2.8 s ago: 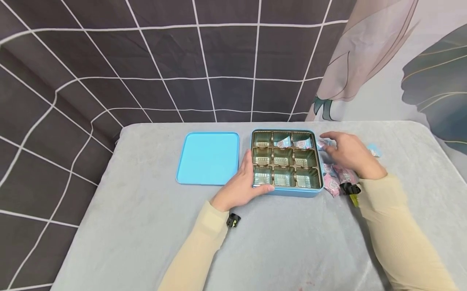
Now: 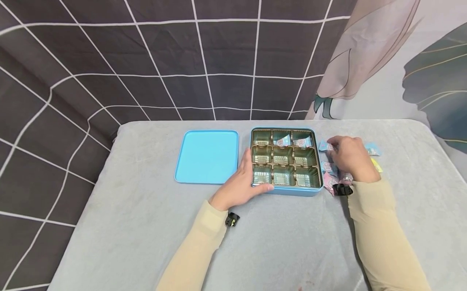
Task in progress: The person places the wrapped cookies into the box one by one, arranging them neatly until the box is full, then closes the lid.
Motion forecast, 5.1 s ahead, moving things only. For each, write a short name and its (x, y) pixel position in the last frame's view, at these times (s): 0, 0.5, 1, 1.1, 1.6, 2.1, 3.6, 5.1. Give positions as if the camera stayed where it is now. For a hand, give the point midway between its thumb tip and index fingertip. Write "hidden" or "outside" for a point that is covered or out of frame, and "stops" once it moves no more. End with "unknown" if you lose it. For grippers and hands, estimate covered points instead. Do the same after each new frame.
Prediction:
blue wrapped cookie: (326, 146) (326, 139) (328, 134) (327, 133) (321, 130) (313, 132) (302, 127) (287, 126)
right hand: (334, 146) (333, 138) (333, 129) (333, 128) (327, 130) (321, 132) (312, 128) (295, 126)

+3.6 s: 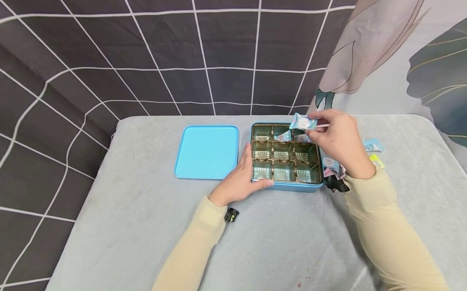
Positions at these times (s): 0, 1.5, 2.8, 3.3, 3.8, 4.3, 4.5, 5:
blue wrapped cookie: (304, 123) (288, 121) (275, 127) (270, 128) (266, 131) (263, 132) stops
right hand: (313, 123) (296, 121) (282, 126) (276, 127) (271, 130) (267, 131) stops

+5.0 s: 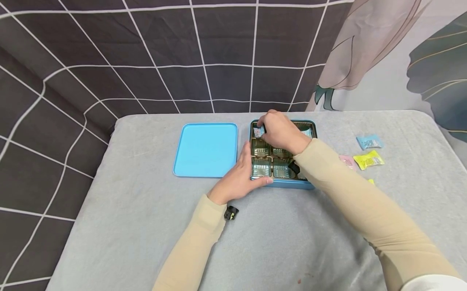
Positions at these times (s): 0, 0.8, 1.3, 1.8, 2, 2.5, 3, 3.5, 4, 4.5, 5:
right hand: (264, 130) (261, 129) (264, 130) (267, 135) (267, 136) (266, 135) (272, 134) (281, 130) (298, 126) (317, 125) (337, 126)

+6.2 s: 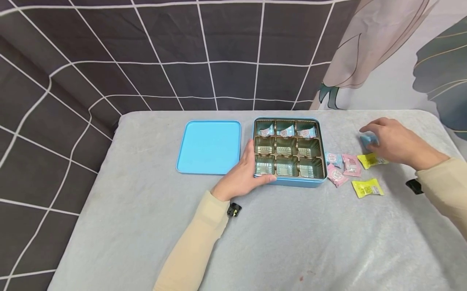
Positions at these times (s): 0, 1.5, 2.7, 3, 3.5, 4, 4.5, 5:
blue wrapped cookie: (369, 139) (367, 142) (374, 138) (378, 135) (376, 135) (373, 136) (374, 133) (375, 130)
right hand: (371, 139) (370, 143) (377, 139) (381, 136) (382, 136) (380, 136) (383, 135) (386, 132)

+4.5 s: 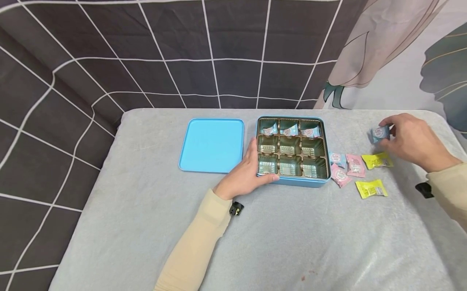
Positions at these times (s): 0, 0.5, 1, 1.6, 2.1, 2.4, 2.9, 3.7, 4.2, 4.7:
blue wrapped cookie: (380, 133) (381, 131) (375, 128) (368, 125) (359, 122) (352, 125) (336, 125) (317, 133) (317, 135) (318, 137)
right hand: (389, 135) (391, 132) (386, 129) (380, 125) (371, 123) (364, 126) (348, 126) (327, 133) (327, 136) (328, 138)

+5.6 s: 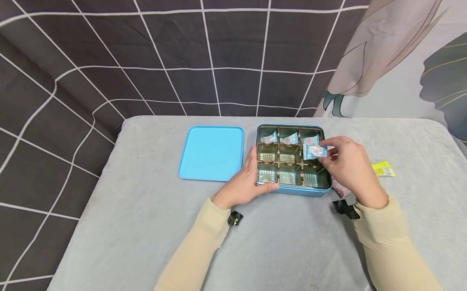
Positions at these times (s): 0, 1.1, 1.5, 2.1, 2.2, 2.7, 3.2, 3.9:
blue wrapped cookie: (315, 151) (311, 158) (309, 158) stops
right hand: (325, 151) (319, 157) (316, 158) (316, 158) stops

